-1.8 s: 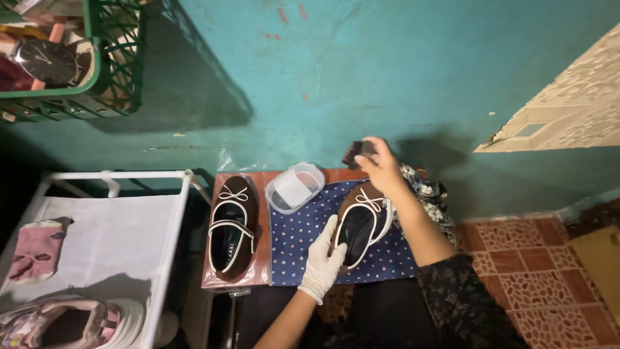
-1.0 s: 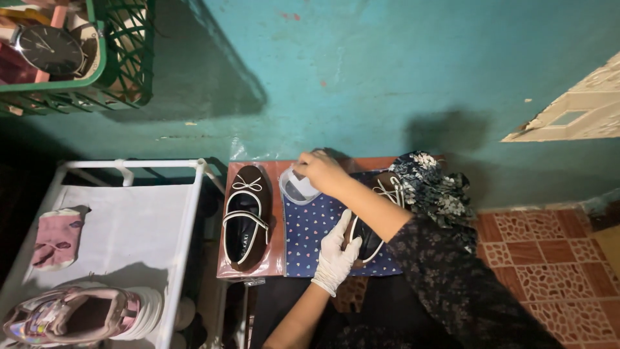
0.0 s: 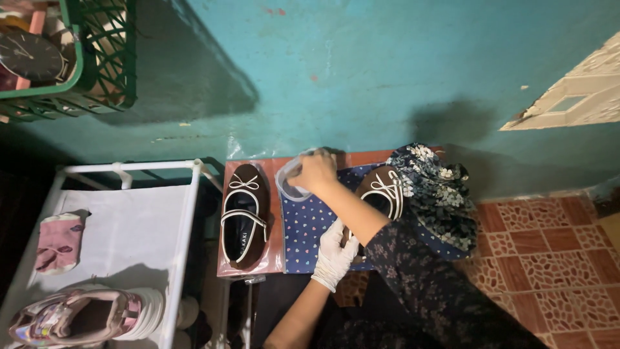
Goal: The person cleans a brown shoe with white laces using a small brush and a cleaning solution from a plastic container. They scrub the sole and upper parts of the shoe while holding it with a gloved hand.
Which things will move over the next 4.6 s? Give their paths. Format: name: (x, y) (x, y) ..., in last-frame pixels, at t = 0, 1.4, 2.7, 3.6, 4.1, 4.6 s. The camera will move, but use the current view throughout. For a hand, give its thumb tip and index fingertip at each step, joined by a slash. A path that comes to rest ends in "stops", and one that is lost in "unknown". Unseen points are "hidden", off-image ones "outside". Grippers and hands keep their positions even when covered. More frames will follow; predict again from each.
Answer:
brown shoe with white bow and trim: (376, 206) (376, 205) (376, 206) (375, 209) (371, 214) (367, 196)
small wooden shoe brush: (294, 174) (295, 172) (320, 171) (324, 165) (329, 157) (385, 173)
left hand: (361, 235)/(356, 218) (362, 235)/(359, 228) (358, 235)/(348, 206) stops
right hand: (287, 179)/(302, 162) (288, 179)/(302, 165) (314, 192)/(329, 165) (316, 185)/(334, 159) (324, 173)/(343, 150) (379, 192)/(394, 161)

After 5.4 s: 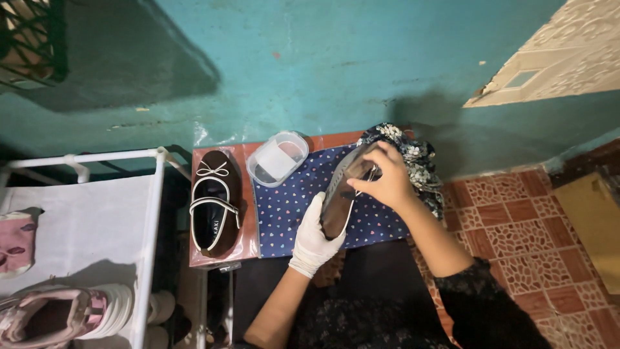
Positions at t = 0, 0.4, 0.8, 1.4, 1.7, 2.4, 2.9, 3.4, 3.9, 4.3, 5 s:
brown shoe with white bow and trim: (344, 191) (346, 190) (347, 191) (352, 195) (356, 193) (350, 191) (344, 195) (340, 194) (341, 189) (352, 181) (342, 185)
small wooden shoe brush: (362, 167) (365, 166) (373, 165) (375, 176) (392, 171) (381, 172) (372, 168) (354, 179) (340, 197) (325, 212) (337, 202)
left hand: (344, 232)/(319, 193) (344, 234)/(314, 193) (341, 236)/(312, 193) (338, 239)/(334, 206) (340, 235)/(344, 212) (339, 233)/(337, 206) (340, 237)/(318, 198) (339, 235)/(314, 196) (334, 228)/(311, 194) (339, 235)/(314, 192) (316, 206)/(318, 191)
right hand: (349, 182)/(362, 156) (350, 181)/(364, 158) (356, 176)/(372, 155) (361, 196)/(375, 171) (382, 188)/(396, 168) (371, 185)/(389, 167) (355, 181)/(369, 161) (344, 191)/(357, 169) (330, 216)/(338, 188) (315, 236)/(320, 208) (324, 231)/(330, 205)

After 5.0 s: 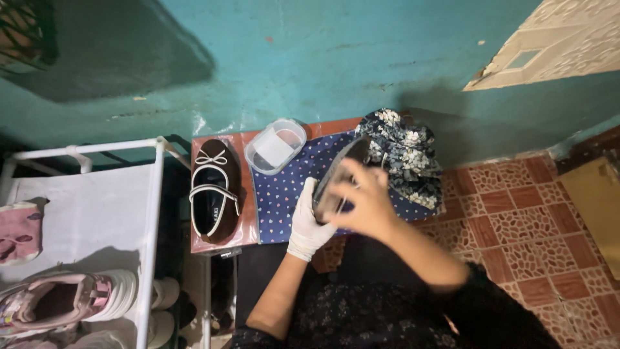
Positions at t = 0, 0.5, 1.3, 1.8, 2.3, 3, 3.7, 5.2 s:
brown shoe with white bow and trim: (339, 174) (341, 174) (335, 177) (341, 179) (340, 179) (337, 176) (337, 180) (337, 188)
small wooden shoe brush: (334, 191) (330, 204) (342, 191) (356, 184) (340, 202) (344, 190) (338, 203) (364, 171)
left hand: (314, 196)/(316, 181) (308, 176)/(327, 179) (326, 210)/(310, 184) (331, 219)/(305, 186) (342, 222)/(311, 187) (341, 222)/(311, 186) (326, 209)/(313, 187) (331, 223)/(301, 191)
right hand: (322, 219)/(328, 193) (320, 225)/(326, 200) (332, 216)/(344, 190) (342, 207)/(359, 183) (334, 220)/(349, 191) (331, 221)/(343, 187) (329, 222)/(344, 188) (348, 190)/(374, 158)

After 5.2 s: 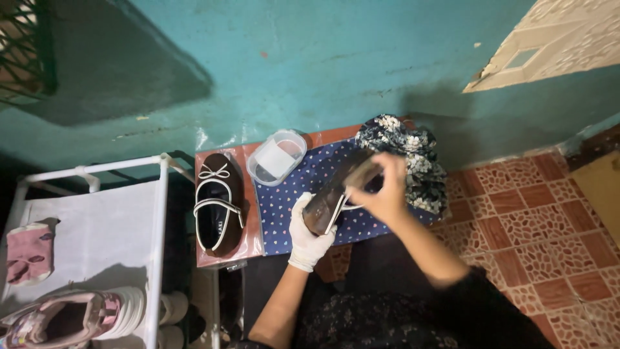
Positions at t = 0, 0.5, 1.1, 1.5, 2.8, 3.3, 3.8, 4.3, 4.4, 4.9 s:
brown shoe with white bow and trim: (336, 192) (337, 193) (337, 193) (337, 192) (340, 191) (348, 198) (346, 198) (345, 196) (345, 197) (337, 198)
small wooden shoe brush: (362, 174) (375, 157) (377, 151) (378, 151) (371, 151) (390, 150) (375, 163) (381, 157) (390, 151) (356, 177)
left hand: (332, 227)/(301, 196) (332, 229)/(302, 196) (331, 230)/(303, 197) (329, 229)/(305, 199) (333, 229)/(314, 199) stops
right hand: (348, 194)/(372, 160) (356, 175)/(382, 141) (360, 164)/(388, 131) (361, 160)/(393, 127) (359, 159)/(385, 123) (372, 159)/(396, 127) (363, 172)/(383, 132) (366, 169)/(389, 133) (371, 164)/(398, 132) (346, 193)/(362, 154)

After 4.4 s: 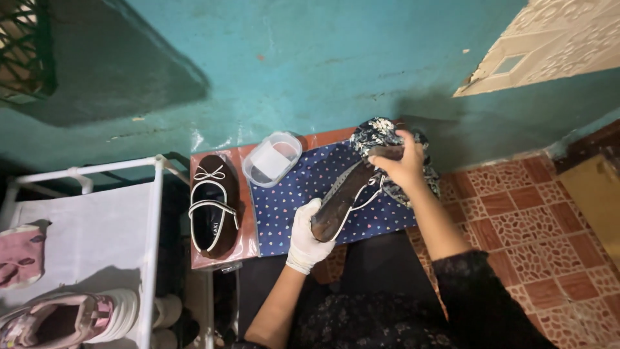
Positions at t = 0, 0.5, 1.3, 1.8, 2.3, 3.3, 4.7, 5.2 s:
brown shoe with white bow and trim: (342, 199) (334, 200) (332, 189) (337, 188) (337, 190) (345, 182) (340, 193) (331, 196)
small wooden shoe brush: (386, 153) (352, 179) (341, 195) (333, 219) (341, 214) (319, 208) (378, 174) (356, 173)
left hand: (331, 228)/(312, 203) (328, 228)/(312, 202) (330, 227)/(303, 196) (313, 208)/(312, 197) (327, 226)/(304, 196) (316, 212)/(327, 189) (329, 225)/(305, 197) (328, 228)/(301, 196)
right hand: (367, 166)/(393, 133) (343, 195)/(358, 155) (328, 223)/(340, 185) (327, 243)/(334, 206) (333, 234)/(347, 195) (315, 232)/(313, 188) (360, 194)/(389, 158) (347, 186)/(364, 154)

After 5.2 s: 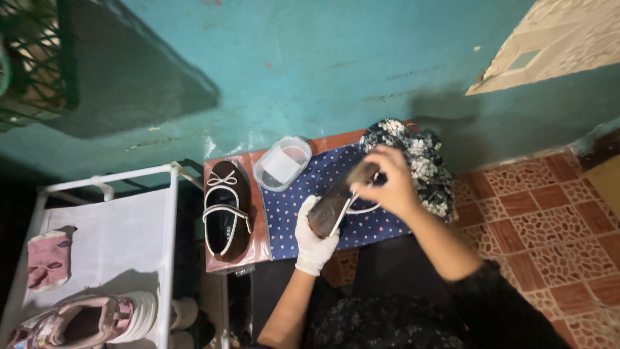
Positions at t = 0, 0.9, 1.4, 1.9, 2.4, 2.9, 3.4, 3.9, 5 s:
small wooden shoe brush: (362, 174) (364, 168) (377, 160) (390, 154) (398, 148) (370, 164) (376, 160) (378, 155) (361, 170)
right hand: (354, 188)/(369, 155) (358, 179)/(371, 154) (362, 178)/(384, 143) (368, 165)/(396, 133) (382, 156)/(412, 132) (359, 181)/(381, 138) (364, 176)/(387, 141) (362, 172)/(387, 138) (350, 191)/(371, 150)

